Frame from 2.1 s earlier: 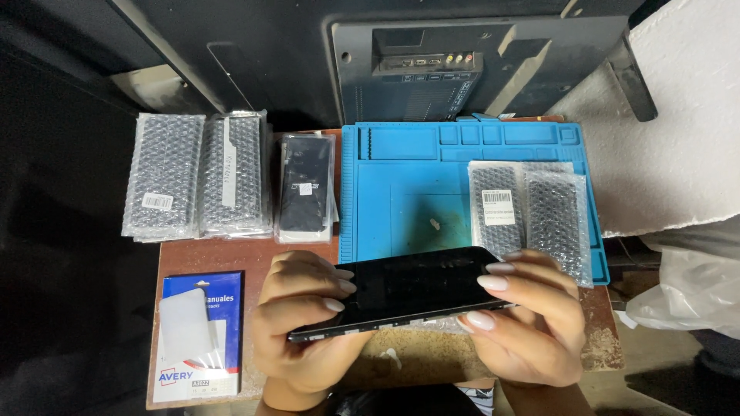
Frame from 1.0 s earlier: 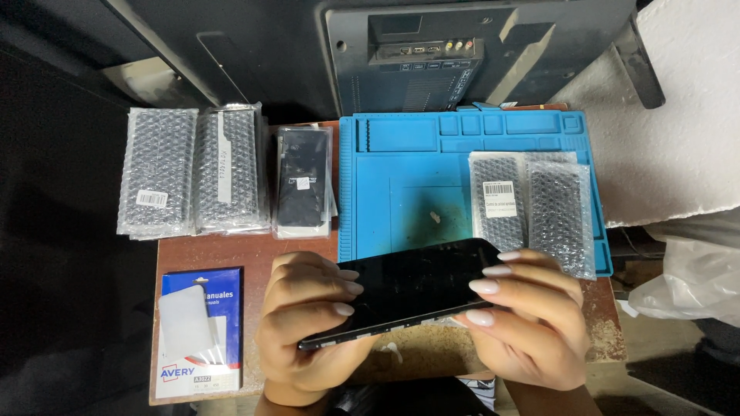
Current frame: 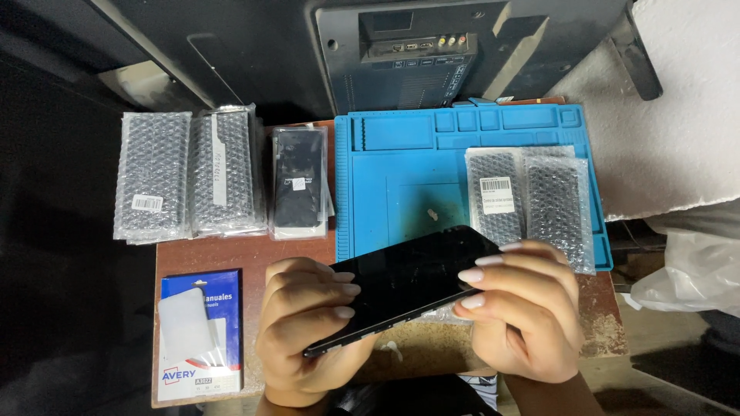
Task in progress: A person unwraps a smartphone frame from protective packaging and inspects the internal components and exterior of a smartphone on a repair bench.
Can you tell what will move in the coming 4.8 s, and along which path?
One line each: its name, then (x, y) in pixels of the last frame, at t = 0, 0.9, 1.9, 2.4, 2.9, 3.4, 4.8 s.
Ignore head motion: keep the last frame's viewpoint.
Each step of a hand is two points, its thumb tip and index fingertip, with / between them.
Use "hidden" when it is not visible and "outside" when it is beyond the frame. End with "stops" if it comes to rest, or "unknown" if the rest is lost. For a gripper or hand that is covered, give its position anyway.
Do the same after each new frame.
black smartphone screen and frame: (402, 284) (395, 279) (395, 282) (399, 286) (404, 283) (413, 296) (409, 273)
left hand: (381, 320)/(343, 320) (371, 320)/(339, 321) (374, 311)/(328, 313) (388, 311)/(347, 302) (409, 306)/(386, 295) (427, 326)/(422, 269) (377, 294)/(416, 273)
right hand: (471, 285)/(467, 306) (461, 275)/(461, 283) (462, 286)/(469, 294) (438, 299)/(443, 300) (423, 303)/(428, 299) (420, 316)/(428, 298) (452, 318)/(473, 294)

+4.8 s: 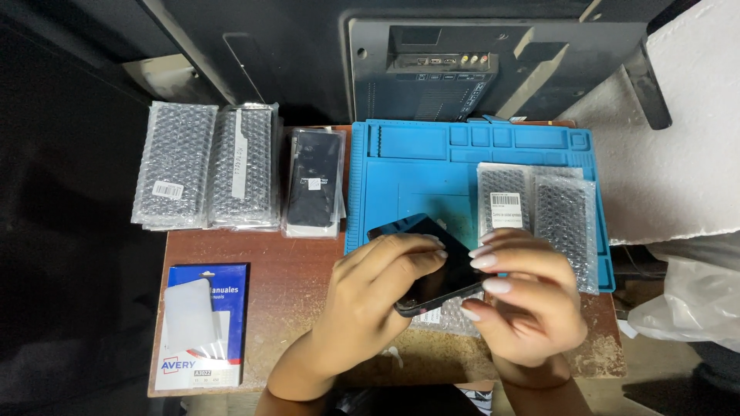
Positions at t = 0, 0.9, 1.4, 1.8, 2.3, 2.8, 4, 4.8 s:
black smartphone screen and frame: (430, 261) (422, 252) (417, 258) (420, 262) (423, 265) (421, 268) (432, 297) (422, 301)
left hand: (396, 280)/(438, 261) (413, 271)/(442, 255) (421, 270)/(439, 257) (417, 273)/(440, 262) (414, 277)/(442, 266) (413, 279)/(442, 269) (418, 298)/(432, 290) (387, 300)/(412, 293)
right hand: (470, 306)/(492, 283) (454, 290)/(452, 297) (460, 292)/(450, 297) (465, 296)/(452, 297) (468, 288)/(452, 297) (452, 297)/(451, 297) (443, 328)/(448, 308) (452, 331)/(427, 310)

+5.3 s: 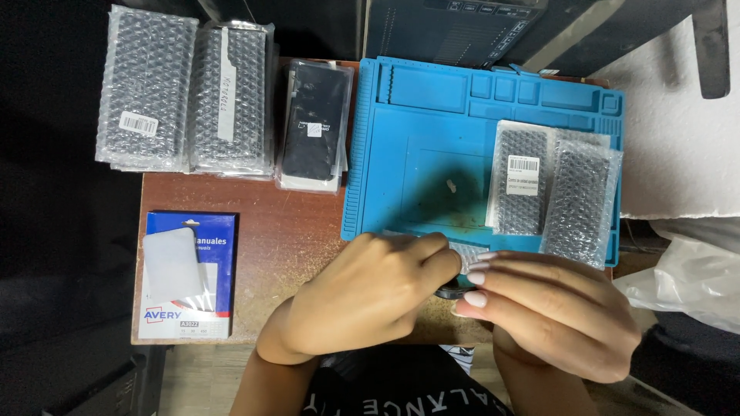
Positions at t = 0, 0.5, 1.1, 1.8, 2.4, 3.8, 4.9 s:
black smartphone screen and frame: (446, 285) (448, 285) (447, 286) (438, 232) (447, 213) (447, 209) (442, 205)
left hand: (404, 280)/(432, 277) (406, 280)/(431, 276) (402, 286)/(430, 278) (446, 240)/(463, 236) (473, 212)/(472, 222) (472, 204)/(475, 221) (466, 201)/(472, 220)
right hand: (488, 312)/(469, 298) (488, 320)/(469, 297) (476, 317)/(466, 298) (488, 297)/(502, 293) (486, 287)/(494, 287) (500, 274)/(503, 281) (492, 281)/(496, 282)

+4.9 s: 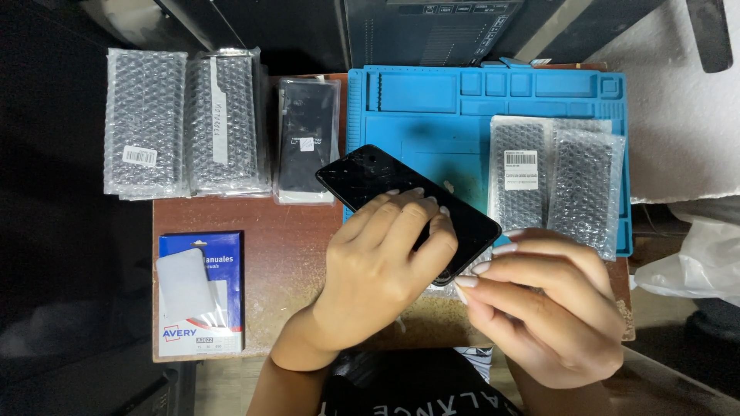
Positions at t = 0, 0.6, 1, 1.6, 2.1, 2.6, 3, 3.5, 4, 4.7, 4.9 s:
black smartphone screen and frame: (409, 210) (421, 216) (439, 258) (445, 287) (426, 264) (428, 259) (433, 262) (439, 286) (433, 302) (429, 306) (429, 307)
left hand: (432, 205)/(440, 224) (441, 210)/(446, 226) (410, 265)/(456, 265) (422, 280)/(454, 287) (422, 278)/(437, 273) (414, 278)/(435, 266) (416, 270)/(434, 268) (415, 279)/(429, 275) (401, 306)/(433, 290) (404, 303)/(422, 294) (399, 306)/(425, 291)
right hand: (465, 283)/(468, 283) (467, 285)/(473, 285) (456, 306)/(484, 284) (456, 319)/(468, 298) (462, 310)/(466, 310) (469, 300)/(465, 300) (468, 288)/(463, 296) (451, 310)/(455, 305) (451, 332)/(453, 314) (450, 327)/(446, 317) (446, 325)/(442, 314)

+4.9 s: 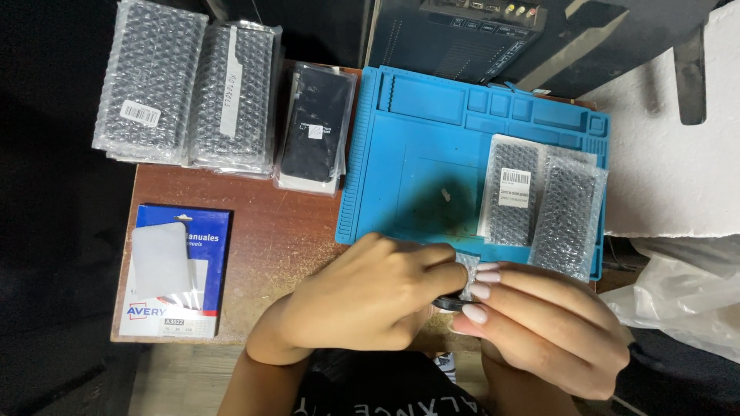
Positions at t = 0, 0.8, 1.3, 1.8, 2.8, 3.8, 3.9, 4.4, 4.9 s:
black smartphone screen and frame: (446, 302) (441, 291) (446, 293) (440, 300) (441, 310) (437, 297) stops
left hand: (412, 300)/(441, 287) (399, 292)/(436, 278) (401, 300)/(437, 277) (391, 301)/(434, 287) (421, 315)/(450, 302) (397, 294)/(429, 286) (404, 293)/(430, 283) (394, 287)/(430, 279) (404, 299)/(445, 282)
right hand: (465, 320)/(467, 308) (453, 300)/(459, 297) (458, 306)/(467, 298) (472, 319)/(461, 311) (484, 328)/(462, 311) (475, 301)/(457, 294) (473, 295)/(460, 291) (475, 283)/(462, 288) (467, 299)/(467, 297)

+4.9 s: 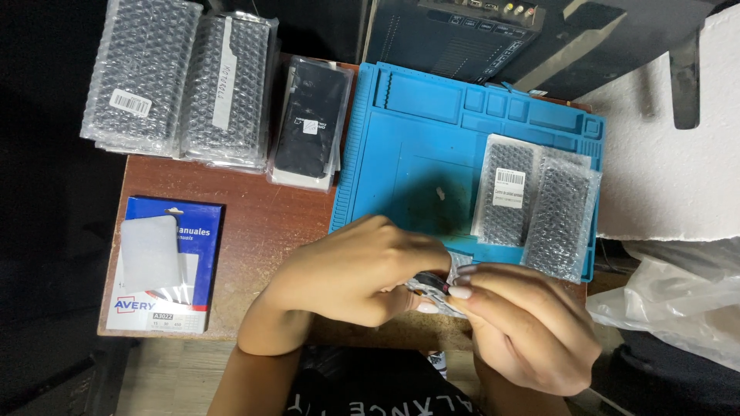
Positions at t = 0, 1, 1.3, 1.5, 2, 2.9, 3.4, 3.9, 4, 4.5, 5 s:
left hand: (397, 295)/(439, 279) (380, 281)/(411, 278) (381, 283)/(414, 274) (390, 285)/(417, 272) (380, 282)/(419, 267) (392, 296)/(417, 285) (395, 301)/(426, 289) (393, 294)/(417, 286) (391, 292)/(419, 284) (390, 286)/(411, 280) (387, 288)/(405, 279)
right hand: (461, 296)/(461, 294) (462, 291)/(448, 285) (468, 279)/(448, 282) (475, 272)/(451, 281) (466, 276)/(460, 278) (468, 290)/(450, 291) (459, 288)/(449, 291) (476, 278)/(453, 291) (473, 279)/(452, 292) (481, 271)/(447, 287) (482, 271)/(454, 283)

